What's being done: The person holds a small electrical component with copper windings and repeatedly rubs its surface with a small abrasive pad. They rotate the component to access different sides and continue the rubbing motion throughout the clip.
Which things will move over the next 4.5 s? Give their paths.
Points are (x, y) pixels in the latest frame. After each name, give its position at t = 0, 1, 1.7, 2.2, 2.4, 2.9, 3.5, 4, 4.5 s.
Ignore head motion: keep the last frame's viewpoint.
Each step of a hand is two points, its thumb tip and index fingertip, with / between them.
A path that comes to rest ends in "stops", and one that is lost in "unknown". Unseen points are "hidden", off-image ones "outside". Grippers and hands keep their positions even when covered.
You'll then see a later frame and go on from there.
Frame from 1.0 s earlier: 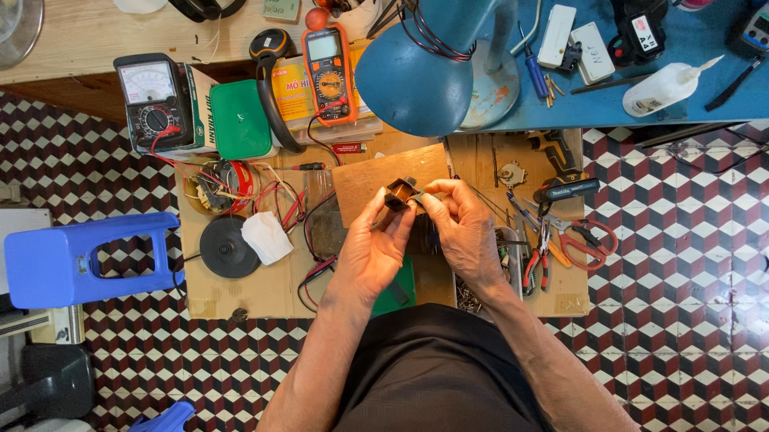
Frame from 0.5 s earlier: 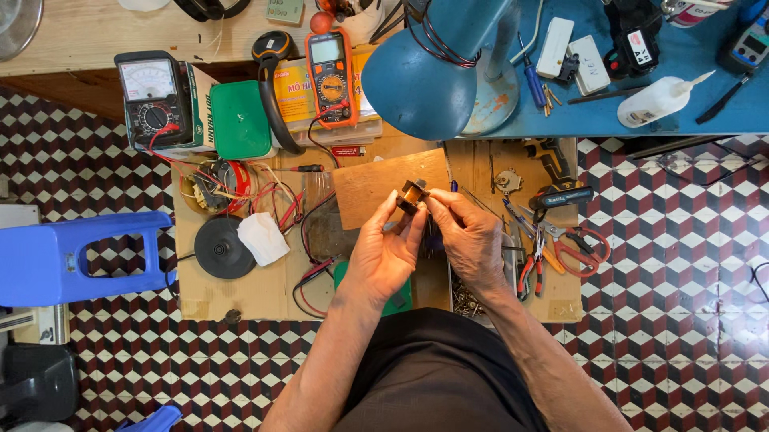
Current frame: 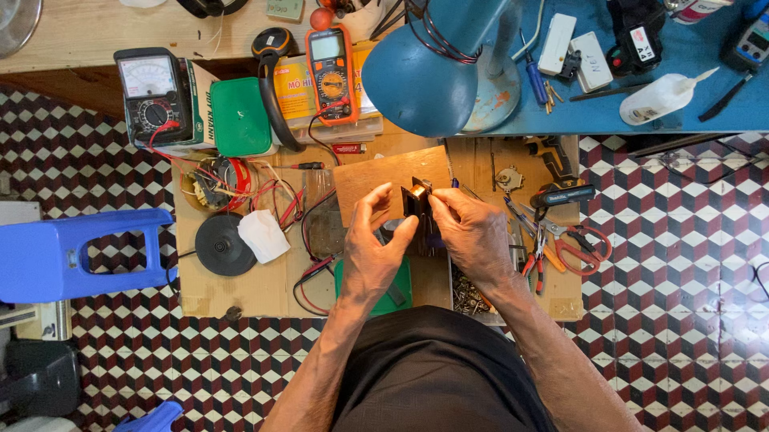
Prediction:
left hand: (411, 222)/(387, 189) (422, 213)/(410, 189) (417, 210)/(412, 194) (414, 205)/(410, 192) (404, 202)/(403, 191) (402, 201)/(402, 189) (397, 201)/(401, 192) (398, 202)/(409, 203) (393, 211)/(400, 207)
right hand: (434, 201)/(431, 197) (433, 204)/(442, 206) (434, 208)/(443, 214) (437, 214)/(446, 220) (437, 219)/(446, 223) (437, 219)/(446, 224) (437, 218)/(445, 222) (438, 211)/(439, 207) (444, 206)/(448, 206)

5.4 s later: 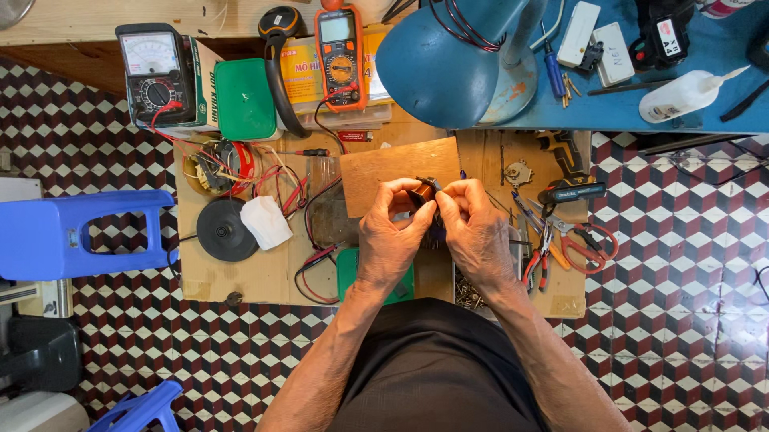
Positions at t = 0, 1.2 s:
left hand: (432, 205)/(419, 184) (404, 189)/(402, 179)
right hand: (443, 197)/(449, 198) (448, 210)/(454, 214)

